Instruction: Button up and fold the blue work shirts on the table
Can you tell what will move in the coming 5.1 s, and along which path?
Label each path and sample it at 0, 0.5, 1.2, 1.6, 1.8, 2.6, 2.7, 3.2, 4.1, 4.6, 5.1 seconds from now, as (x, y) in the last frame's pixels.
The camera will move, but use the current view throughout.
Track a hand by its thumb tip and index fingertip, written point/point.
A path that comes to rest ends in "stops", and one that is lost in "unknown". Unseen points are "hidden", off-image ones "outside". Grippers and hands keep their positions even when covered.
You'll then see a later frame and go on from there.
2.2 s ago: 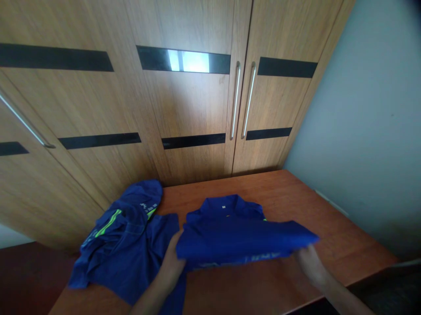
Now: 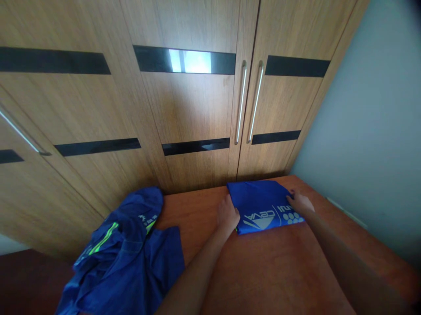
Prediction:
blue work shirt with neon reflective stripes: (125, 258) (125, 258) (139, 264) (155, 265) (177, 263) (194, 263) (193, 266) (191, 270) (195, 260) hidden (200, 239)
left hand: (236, 208)/(232, 196) (251, 222)/(246, 210) (122, 244)/(109, 228) (151, 243)/(151, 237) (178, 245)/(178, 243) (145, 247)/(147, 239) (142, 243)/(148, 238) (164, 268)/(172, 272) (130, 250)/(135, 234) unknown
right hand: (286, 195)/(288, 191) (261, 205)/(265, 196) (213, 257)/(208, 239) (210, 252)/(211, 234) (198, 252)/(200, 228) (209, 237)/(208, 226) (210, 237)/(209, 227) (203, 229)/(204, 231) (245, 197)/(240, 189) unknown

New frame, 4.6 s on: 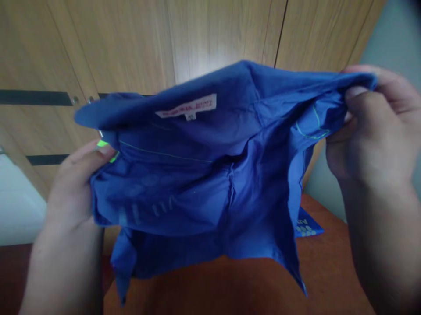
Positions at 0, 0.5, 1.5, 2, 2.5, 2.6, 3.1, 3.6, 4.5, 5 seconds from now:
blue work shirt with neon reflective stripes: (217, 175) (231, 226) (223, 258) (221, 258) (220, 257) (220, 258) (219, 261) (222, 264) (223, 265) (223, 269)
left hand: (118, 147)/(125, 141) (176, 169)/(172, 167) unknown
right hand: (352, 93)/(350, 75) (260, 137)/(261, 136) (268, 247)/(267, 253) (246, 240)/(245, 230) (248, 244)/(246, 246) (249, 244)/(247, 245) (227, 237)/(220, 230) (259, 247)/(251, 239) (254, 255)/(256, 262) (252, 274)/(250, 273)

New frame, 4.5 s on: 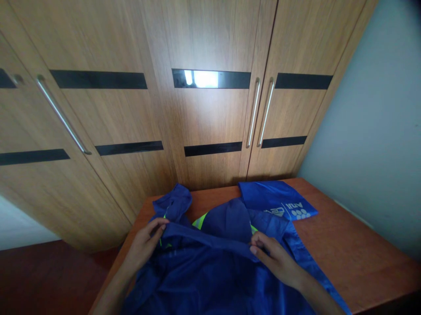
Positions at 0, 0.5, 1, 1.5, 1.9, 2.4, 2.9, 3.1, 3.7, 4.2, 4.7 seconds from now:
blue work shirt with neon reflective stripes: (220, 261) (220, 262) (220, 262) (220, 261) (219, 255) (219, 237) (221, 241) (219, 241) (215, 243) stops
left hand: (167, 225)/(171, 225) (171, 230)/(176, 227) (171, 233)/(174, 224) (184, 221)/(186, 216) (176, 206)/(175, 203) (197, 157)/(198, 154) (196, 202)/(197, 198) (174, 233)/(177, 222) (193, 271)/(194, 247) (181, 256)/(176, 241) (181, 235)/(179, 231)
right hand: (252, 248)/(254, 253) (250, 262)/(248, 262) (244, 264)/(240, 263) (249, 240)/(245, 234) (256, 204)/(250, 199) (227, 151)/(224, 152) (231, 191)/(229, 185) (244, 208)/(241, 199) (254, 272)/(243, 249) (232, 255)/(225, 247) (221, 260)/(229, 240)

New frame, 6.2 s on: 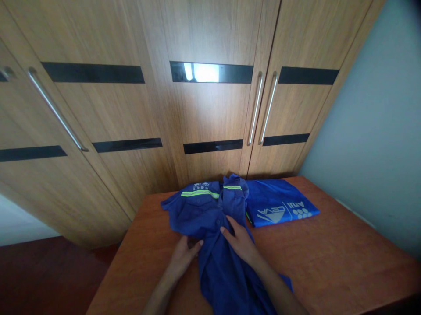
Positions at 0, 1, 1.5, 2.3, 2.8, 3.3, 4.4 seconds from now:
blue work shirt with neon reflective stripes: (216, 236) (217, 244) (219, 250) (219, 252) (220, 258) (220, 257) (215, 247)
left hand: (204, 240)/(202, 231) (193, 272)/(191, 258) unknown
right hand: (223, 228)/(222, 216) (251, 252)/(247, 252) (274, 268)/(272, 276) (259, 284)/(250, 264) (272, 306)/(263, 277) (272, 287)/(271, 285) (229, 282)/(229, 286)

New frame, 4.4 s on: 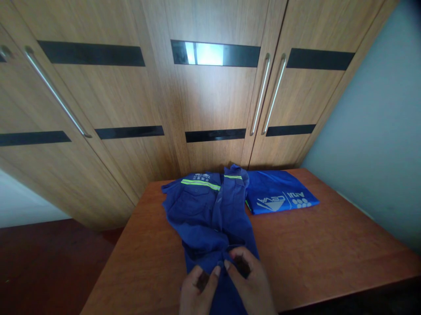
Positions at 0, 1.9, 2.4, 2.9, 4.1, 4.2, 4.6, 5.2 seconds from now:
right hand: (226, 260)/(226, 263) (230, 273)/(227, 280) (226, 271)/(227, 280) (229, 274)/(228, 278) (236, 241)/(230, 237) (236, 242)/(232, 242) (250, 244)/(247, 243) (249, 238)/(244, 233)

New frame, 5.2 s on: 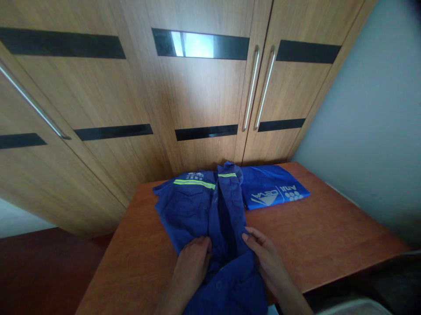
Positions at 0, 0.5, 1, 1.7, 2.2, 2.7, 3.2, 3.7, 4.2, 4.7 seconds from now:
left hand: (206, 255)/(211, 254) (212, 241)/(211, 246) (215, 245)/(213, 250) (218, 255)/(222, 257) (218, 256)/(224, 257) (218, 251)/(220, 259) (216, 255)/(219, 257) (216, 252)/(219, 255) (222, 257)/(225, 263) (216, 228)/(214, 220)
right hand: (244, 235)/(239, 231) (232, 235)/(229, 228) (242, 256)/(246, 269) (233, 251)/(229, 253) (227, 253)/(220, 249) (224, 261)/(216, 250) (226, 248)/(221, 255) (222, 245)/(223, 256) (233, 224)/(234, 218) (238, 229)/(236, 231)

